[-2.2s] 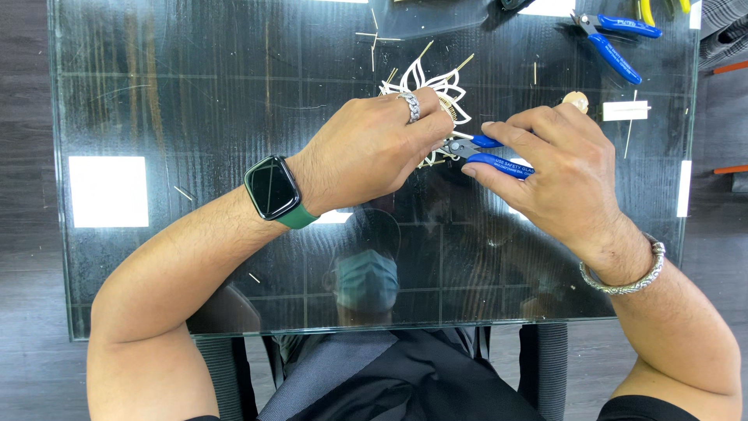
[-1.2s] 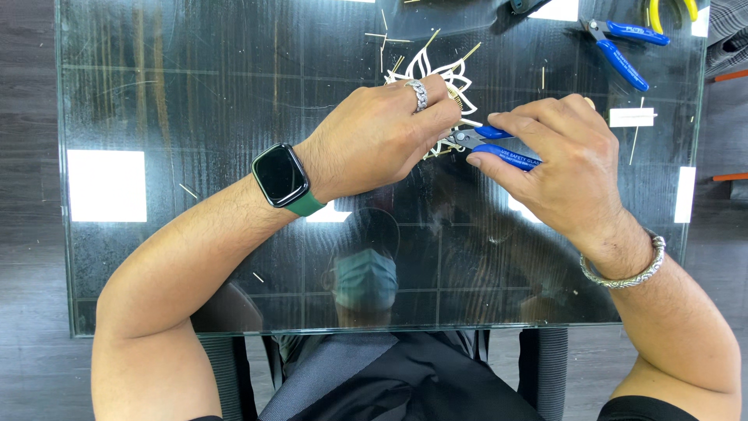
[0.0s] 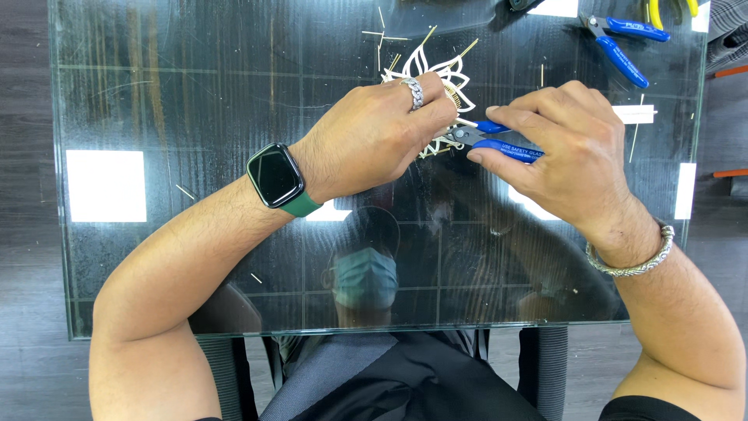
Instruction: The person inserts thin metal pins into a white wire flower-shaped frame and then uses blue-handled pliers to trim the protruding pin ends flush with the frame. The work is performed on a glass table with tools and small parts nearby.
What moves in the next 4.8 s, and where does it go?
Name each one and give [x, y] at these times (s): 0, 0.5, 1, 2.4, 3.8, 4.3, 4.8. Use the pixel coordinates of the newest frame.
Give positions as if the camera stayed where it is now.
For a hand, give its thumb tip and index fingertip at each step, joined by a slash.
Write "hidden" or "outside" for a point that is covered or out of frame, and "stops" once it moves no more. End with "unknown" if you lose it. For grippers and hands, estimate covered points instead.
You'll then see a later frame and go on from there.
left hand: [433, 122]/[437, 119] [438, 122]/[436, 118] [437, 121]/[436, 119] [437, 114]/[441, 107] stops

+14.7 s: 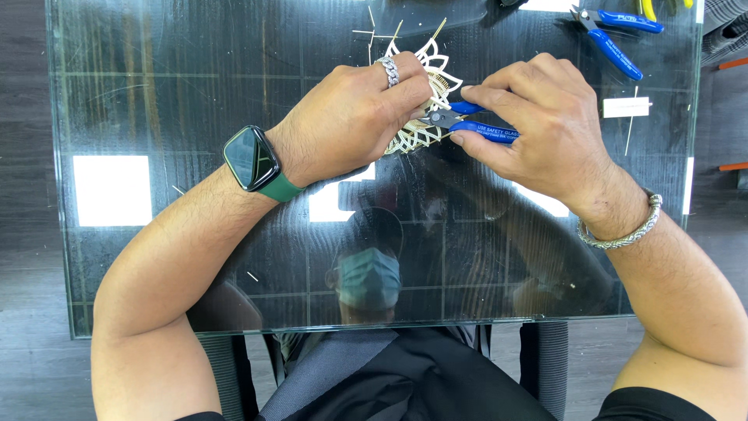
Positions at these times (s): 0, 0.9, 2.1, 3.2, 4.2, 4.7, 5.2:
blue-handled pliers: [472, 122] [512, 96] [496, 142] [492, 145] [488, 135] [479, 134] [497, 122]
left hand: [407, 100]/[418, 102] [440, 116]/[435, 114] [451, 123]/[439, 122] [447, 125]/[436, 126] [419, 106]/[408, 104] [418, 110]/[411, 104] [437, 114]/[428, 111]
right hand: [450, 129]/[467, 94] [489, 105]/[512, 75] [472, 151]/[492, 117] [466, 152]/[492, 128] [459, 150]/[485, 111] [452, 147]/[475, 109] [471, 134]/[499, 100]

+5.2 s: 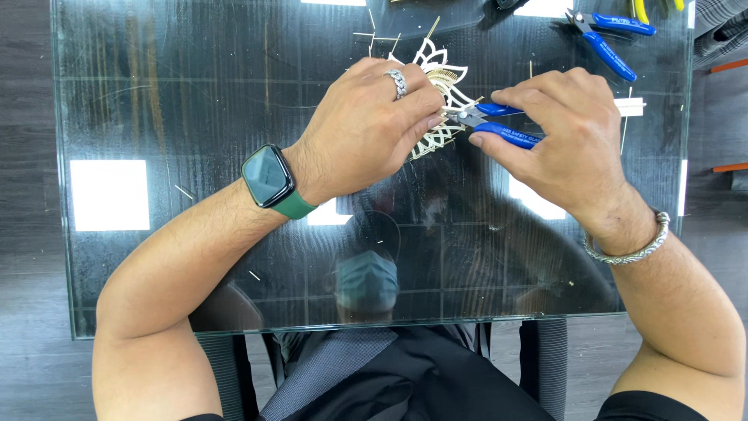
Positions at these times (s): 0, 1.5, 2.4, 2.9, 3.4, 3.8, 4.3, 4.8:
blue-handled pliers: [496, 122] [482, 129] stops
left hand: [437, 113]/[428, 110] [427, 109]/[436, 100] [424, 104]/[432, 100] [426, 101]/[433, 100] [427, 100]/[434, 98] [425, 99]/[434, 96] [426, 96]/[429, 100] [425, 97]/[429, 102]
right hand: [469, 133]/[497, 100] [455, 137]/[482, 109] stops

